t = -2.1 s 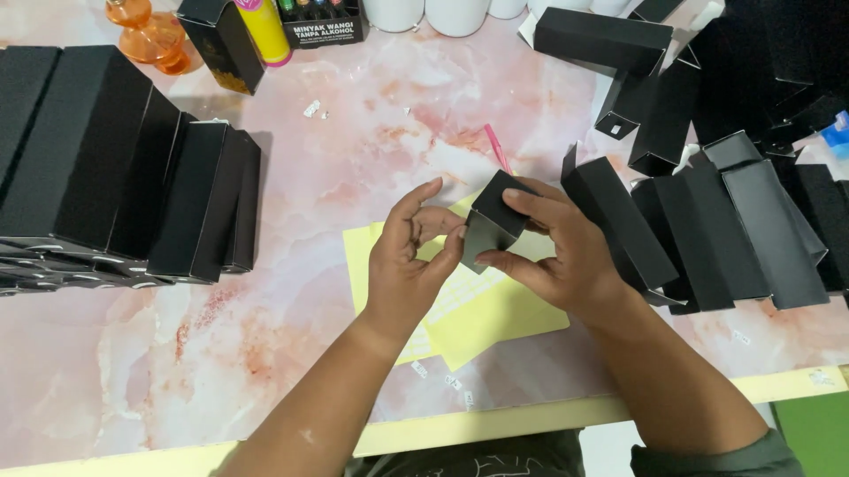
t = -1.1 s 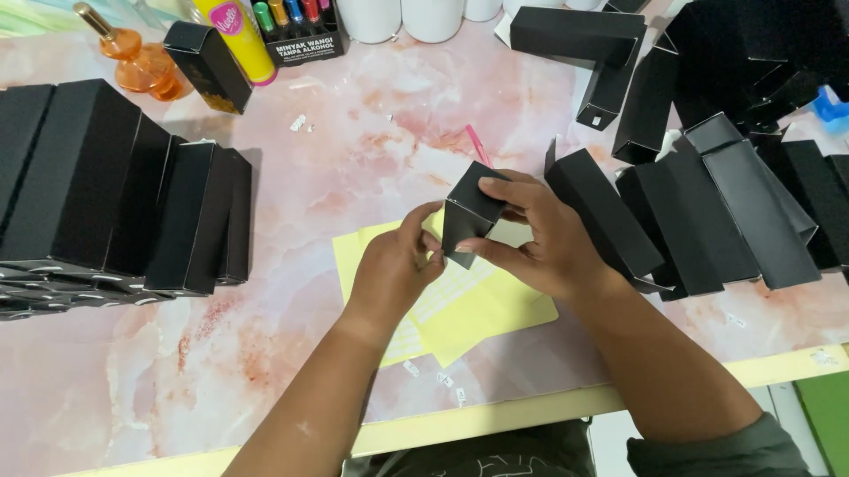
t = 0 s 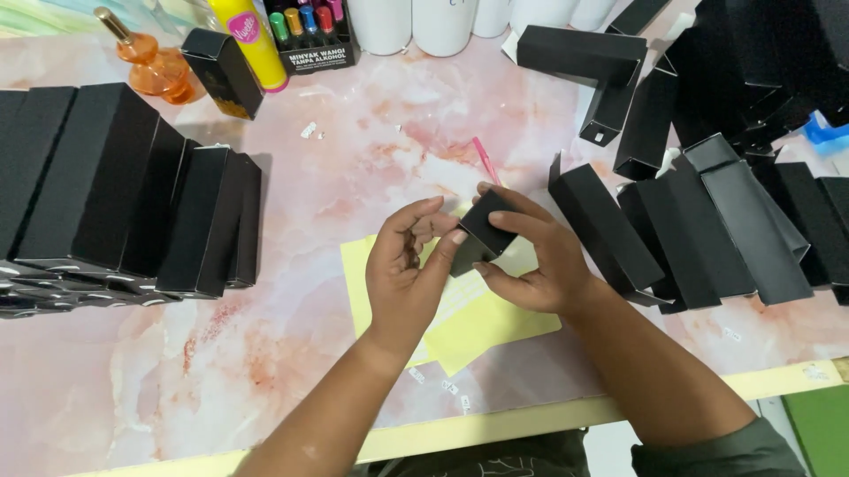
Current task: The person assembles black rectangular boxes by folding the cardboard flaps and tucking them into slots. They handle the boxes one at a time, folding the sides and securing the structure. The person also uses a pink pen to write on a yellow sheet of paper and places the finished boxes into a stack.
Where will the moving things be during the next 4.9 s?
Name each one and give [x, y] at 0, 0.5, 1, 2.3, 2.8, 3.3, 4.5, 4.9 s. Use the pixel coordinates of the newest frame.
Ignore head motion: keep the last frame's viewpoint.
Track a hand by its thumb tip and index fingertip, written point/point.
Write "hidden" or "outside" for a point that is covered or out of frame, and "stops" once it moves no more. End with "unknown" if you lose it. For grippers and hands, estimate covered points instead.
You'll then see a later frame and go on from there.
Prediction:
black rectangular cardboard box: [483, 231] [480, 214] [475, 209] [486, 207] [496, 218] [479, 224] [486, 219] [493, 213]
left hand: [458, 237]/[436, 202] [452, 216]/[431, 175] [447, 227]/[438, 193] [469, 244]/[446, 189] [487, 261]/[469, 206] [453, 234]/[421, 192] [458, 233]/[437, 193] [459, 261]/[453, 208]
right hand: [472, 262]/[491, 216] [482, 238]/[490, 194] [478, 234]/[496, 183] [487, 243]/[482, 173] [492, 241]/[517, 189] [474, 251]/[494, 202] [483, 241]/[508, 198] [499, 229]/[526, 186]

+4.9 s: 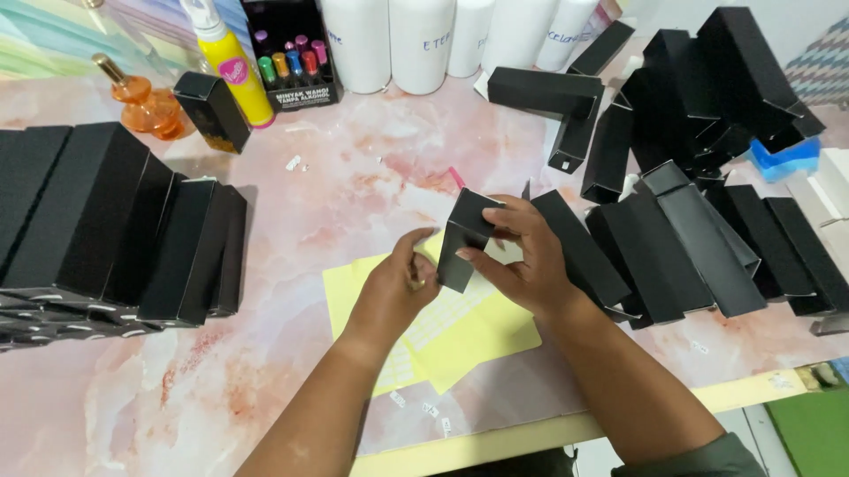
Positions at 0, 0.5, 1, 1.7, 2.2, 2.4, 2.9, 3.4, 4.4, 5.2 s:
black rectangular cardboard box: [466, 237] [475, 237] [455, 211] [395, 239] [431, 216] [473, 247] [484, 230] [492, 200] [459, 243] [450, 246]
left hand: [436, 285]/[429, 234] [459, 292]/[443, 224] [448, 269]/[386, 197] [385, 249]/[344, 221] [440, 263]/[403, 210] [470, 287]/[455, 231] [449, 281]/[435, 221] [436, 260]/[402, 201] [454, 264]/[435, 228] [423, 247]/[422, 234]
right hand: [471, 252]/[493, 212] [486, 252]/[537, 191] [460, 256]/[460, 198] [431, 294]/[438, 227] [448, 279]/[511, 184] [462, 273]/[493, 227] [497, 248]/[540, 211] [470, 248]/[476, 203] [456, 268]/[481, 216] [458, 265]/[470, 215]

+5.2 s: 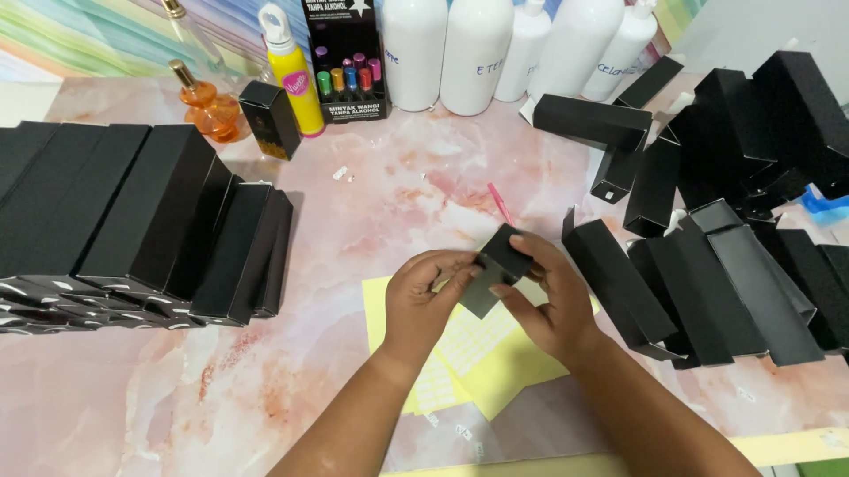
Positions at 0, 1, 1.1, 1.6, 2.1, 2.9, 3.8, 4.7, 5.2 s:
black rectangular cardboard box: [496, 269] [528, 245] [513, 253] [497, 258] [493, 255] [508, 254] [533, 245] [434, 230] [434, 235]
left hand: [470, 268]/[470, 255] [484, 281]/[472, 245] [480, 280]/[468, 238] [488, 287]/[469, 247] [464, 260]/[450, 218] [469, 285]/[462, 249] [474, 295]/[466, 250] [453, 271]/[435, 225] [461, 277]/[443, 235]
right hand: [501, 288]/[519, 239] [551, 253]/[574, 210] [534, 268]/[550, 227] [505, 284]/[520, 243] [496, 287]/[565, 221] [524, 278]/[548, 240] [561, 257]/[592, 223] [506, 257]/[495, 239] [512, 248]/[508, 230]

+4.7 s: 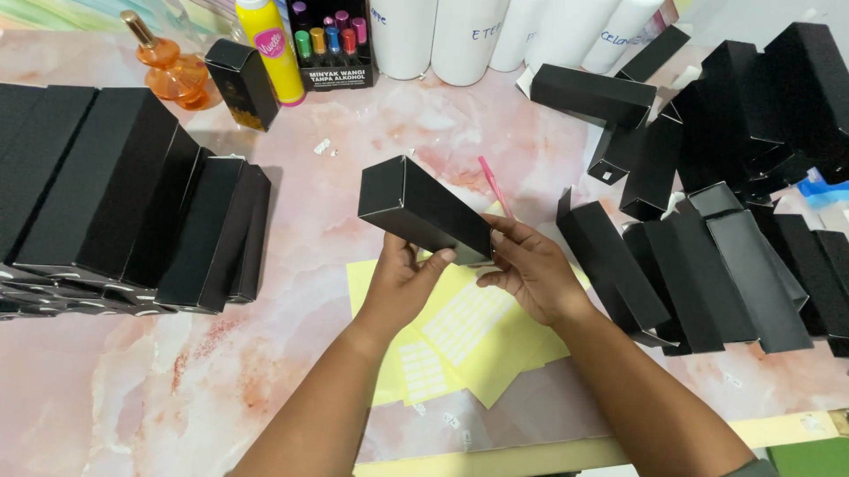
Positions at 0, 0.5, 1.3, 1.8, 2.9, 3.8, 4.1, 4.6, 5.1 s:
black rectangular cardboard box: [424, 212] [425, 218] [494, 246] [487, 247] [496, 233] stops
left hand: [445, 256]/[426, 207] [453, 263]/[434, 217] [466, 277]/[478, 243] [456, 260]/[442, 218] [454, 264]/[441, 228] [459, 264]/[456, 224] [457, 268]/[455, 236] [456, 253]/[457, 240] [455, 258]/[458, 246]
right hand: [500, 241]/[489, 222] [506, 232]/[503, 212] [484, 290]/[529, 229] [477, 282]/[516, 223] [484, 265]/[537, 209] [498, 282]/[535, 210] [497, 273]/[536, 221] [497, 269]/[518, 230] [502, 266]/[520, 230]

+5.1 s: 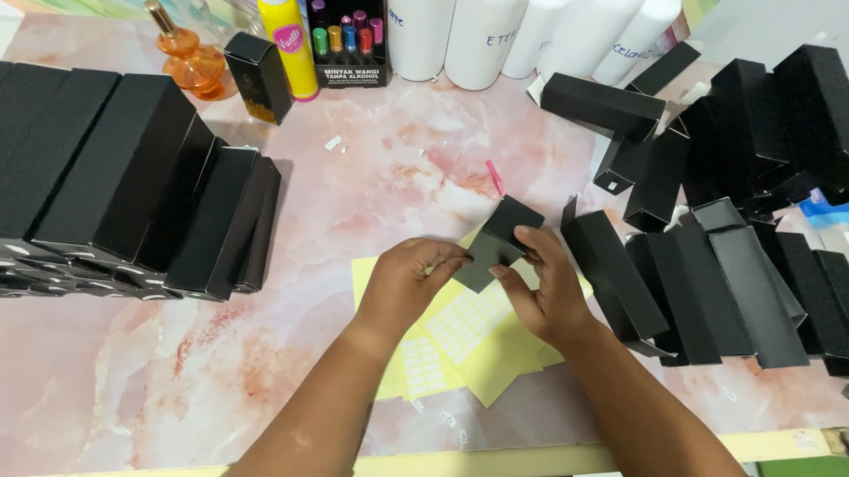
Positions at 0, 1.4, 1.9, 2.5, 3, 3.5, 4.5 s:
black rectangular cardboard box: [497, 242] [490, 238] [489, 238] [493, 251] [491, 252] [486, 242] [454, 232]
left hand: [460, 261]/[463, 249] [477, 279]/[457, 205] [479, 274]/[465, 218] [484, 292]/[476, 225] [493, 309]/[460, 210] [474, 276]/[464, 219] [465, 268]/[446, 212]
right hand: [505, 271]/[526, 236] [477, 279]/[475, 235] [501, 259]/[509, 228] [523, 264]/[524, 241] [516, 268]/[544, 233] [506, 269]/[512, 245] [460, 287]/[477, 235]

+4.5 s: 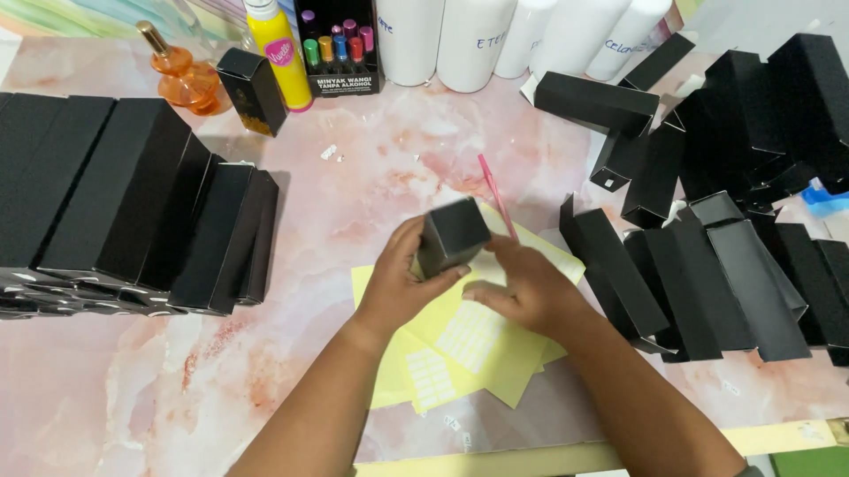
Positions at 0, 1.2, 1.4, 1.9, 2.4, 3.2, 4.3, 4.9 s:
black rectangular cardboard box: [451, 237] [385, 206] [386, 204] [397, 200] stops
pink pen: [497, 196] [549, 196] [546, 228] [529, 213] [525, 210] [513, 216] stops
left hand: [463, 273]/[442, 217] [405, 216]/[381, 198] [405, 216]/[380, 197] [420, 228]/[396, 202] stops
right hand: [459, 291]/[475, 239] [514, 265]/[511, 259] [486, 267]/[493, 254] [460, 219]/[480, 231] [460, 224]/[479, 242] [455, 233]/[477, 250] stops

